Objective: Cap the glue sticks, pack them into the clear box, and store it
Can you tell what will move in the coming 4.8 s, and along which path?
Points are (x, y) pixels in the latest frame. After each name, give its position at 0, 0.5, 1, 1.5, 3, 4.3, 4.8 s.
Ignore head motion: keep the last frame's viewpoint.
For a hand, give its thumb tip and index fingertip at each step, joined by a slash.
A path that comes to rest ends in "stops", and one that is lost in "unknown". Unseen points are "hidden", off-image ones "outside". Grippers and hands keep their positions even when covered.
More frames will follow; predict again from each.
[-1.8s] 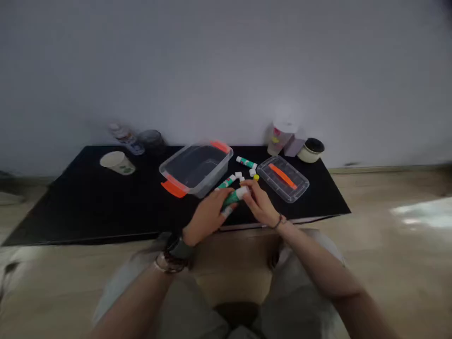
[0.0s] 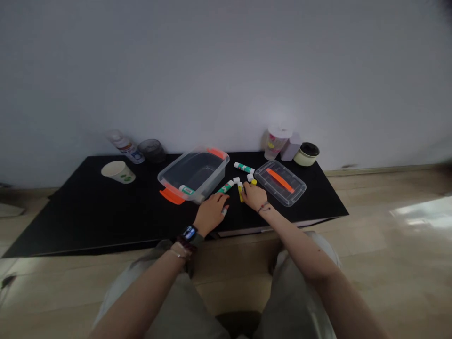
green glue stick: (225, 188) (228, 183) (230, 194) (223, 195) (234, 203) (233, 208) (229, 203)
white glue cap: (237, 180) (237, 180) (236, 176) (236, 172) hidden (242, 197) (238, 198)
left hand: (226, 206)/(230, 199) (223, 193)/(230, 183) (229, 194)/(233, 188) (229, 188)/(230, 191) (240, 200)/(237, 208) (238, 206)/(237, 215) (232, 209)/(235, 201)
right hand: (242, 192)/(245, 188) (250, 183)/(252, 179) (235, 181)/(235, 175) (235, 171)/(234, 171) (237, 184)/(236, 191) (234, 199)/(238, 201) (235, 203)/(233, 198)

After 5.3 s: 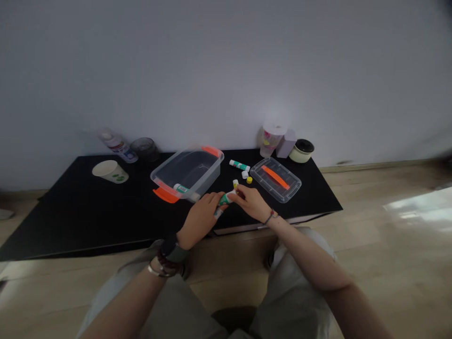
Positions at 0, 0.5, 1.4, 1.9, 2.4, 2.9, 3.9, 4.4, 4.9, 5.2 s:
green glue stick: (224, 200) (194, 165) hidden hidden (183, 184) stops
green glue stick: (239, 165) (239, 165) (239, 165) (239, 165) (239, 165) (239, 165) (237, 161) (236, 190) (232, 205) (223, 211)
white glue cap: (232, 196) (202, 166) hidden hidden hidden hidden hidden hidden hidden hidden
white glue cap: (245, 174) (245, 174) (245, 174) (245, 174) (243, 174) (224, 179) (213, 188) (211, 189) (221, 205) (213, 212)
left hand: (225, 205)/(226, 196) (194, 167)/(195, 164) unknown
right hand: (228, 194)/(235, 199) (233, 194)/(233, 192) (224, 215)/(230, 204) (241, 192)/(244, 189) (243, 175)/(248, 171) (226, 179)/(230, 172) (240, 165)/(241, 162) (237, 196)/(234, 188) (229, 210)/(229, 202) (220, 215)/(220, 206)

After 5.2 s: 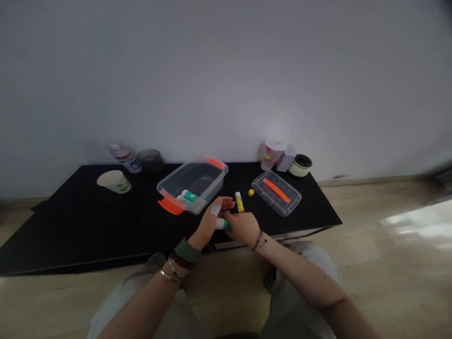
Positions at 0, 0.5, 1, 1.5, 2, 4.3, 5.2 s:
green glue stick: (227, 224) (226, 227) (225, 216) (228, 223) (231, 218) hidden (196, 190)
white glue cap: (220, 224) (220, 218) (220, 212) (223, 211) (227, 210) hidden hidden
left hand: (223, 197)/(232, 201) (229, 203)/(239, 209) (222, 195)/(225, 193) (233, 207)/(238, 208) (231, 205)/(236, 206) (207, 197)/(209, 195) (227, 215)/(226, 210)
right hand: (225, 228)/(224, 219) (226, 232)/(225, 221) (218, 221)/(221, 214) (215, 239)/(218, 234) (220, 227)/(219, 220) (230, 210)/(228, 211) (237, 211)/(234, 204)

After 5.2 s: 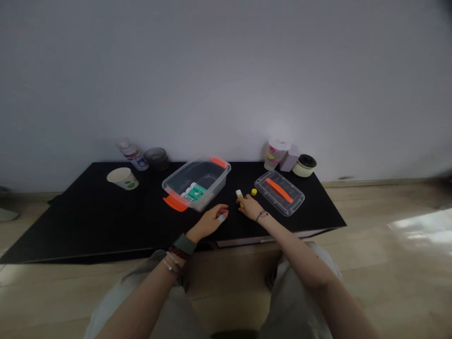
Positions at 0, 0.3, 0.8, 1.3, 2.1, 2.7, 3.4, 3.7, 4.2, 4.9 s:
yellow glue stick: (240, 198) (230, 201) (233, 207) (231, 207) (234, 214) (234, 210) (238, 208) (239, 210) (231, 194) (215, 183)
yellow glue cap: (254, 192) (254, 192) (254, 192) (243, 191) (239, 207) (238, 205) (241, 203) (241, 205) (237, 189) (216, 183)
left hand: (229, 214)/(228, 208) (231, 199)/(234, 204) (235, 205)/(233, 206) (236, 205)/(232, 207) (236, 212)/(238, 218) (236, 212)/(236, 211) (237, 210)/(238, 212) (238, 213)/(238, 210) (219, 197)/(220, 188) (205, 184)/(206, 185)
right hand: (239, 210)/(236, 203) (232, 213)/(227, 203) (257, 195)/(252, 189) (244, 189)/(242, 190) (235, 199)/(241, 211) (236, 194)/(240, 209) (236, 191)/(231, 186) (239, 197)/(231, 188) (241, 191)/(238, 180) (246, 190)/(245, 176)

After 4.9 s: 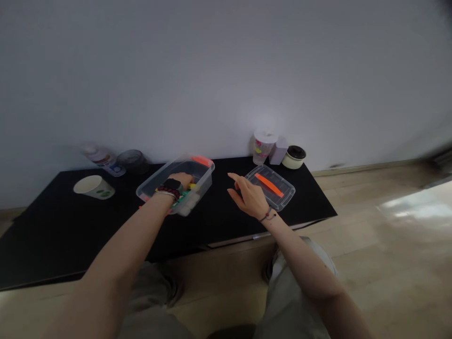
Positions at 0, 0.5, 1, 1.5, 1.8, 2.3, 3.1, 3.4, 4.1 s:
yellow glue stick: (190, 187) (211, 195) (235, 202) stops
yellow glue cap: (194, 186) (212, 191) (232, 196) stops
clear box with orange latches: (177, 185) (177, 185) (177, 185) (183, 187) (204, 189) (218, 197) stops
clear lid with orange handle: (269, 187) (269, 187) (269, 187) (269, 187) (269, 187) (271, 188) (272, 188) (277, 186) (260, 173)
right hand: (229, 190)/(228, 175) (233, 190)/(229, 176) (238, 192)/(233, 181) (243, 193)/(240, 185) (253, 184)/(251, 177) (268, 183)/(269, 180) (270, 189)/(273, 185) (279, 188)/(284, 187) (254, 181)/(257, 172)

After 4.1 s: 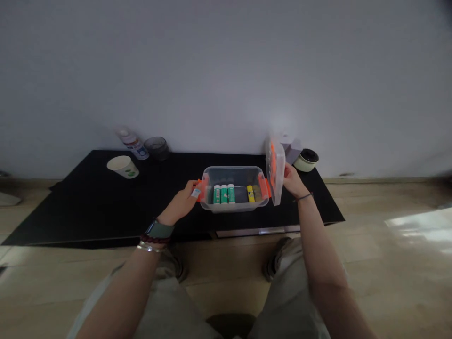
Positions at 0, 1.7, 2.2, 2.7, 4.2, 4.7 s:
clear lid with orange handle: (276, 169) (234, 185) (234, 185) (235, 185) (238, 179) (237, 179)
left hand: (200, 187)/(200, 185) (202, 190)/(204, 192) (205, 188)/(201, 172) unknown
right hand: (270, 176)/(273, 169) (246, 178)/(246, 169) (245, 178)/(245, 168) (264, 174)/(264, 170) stops

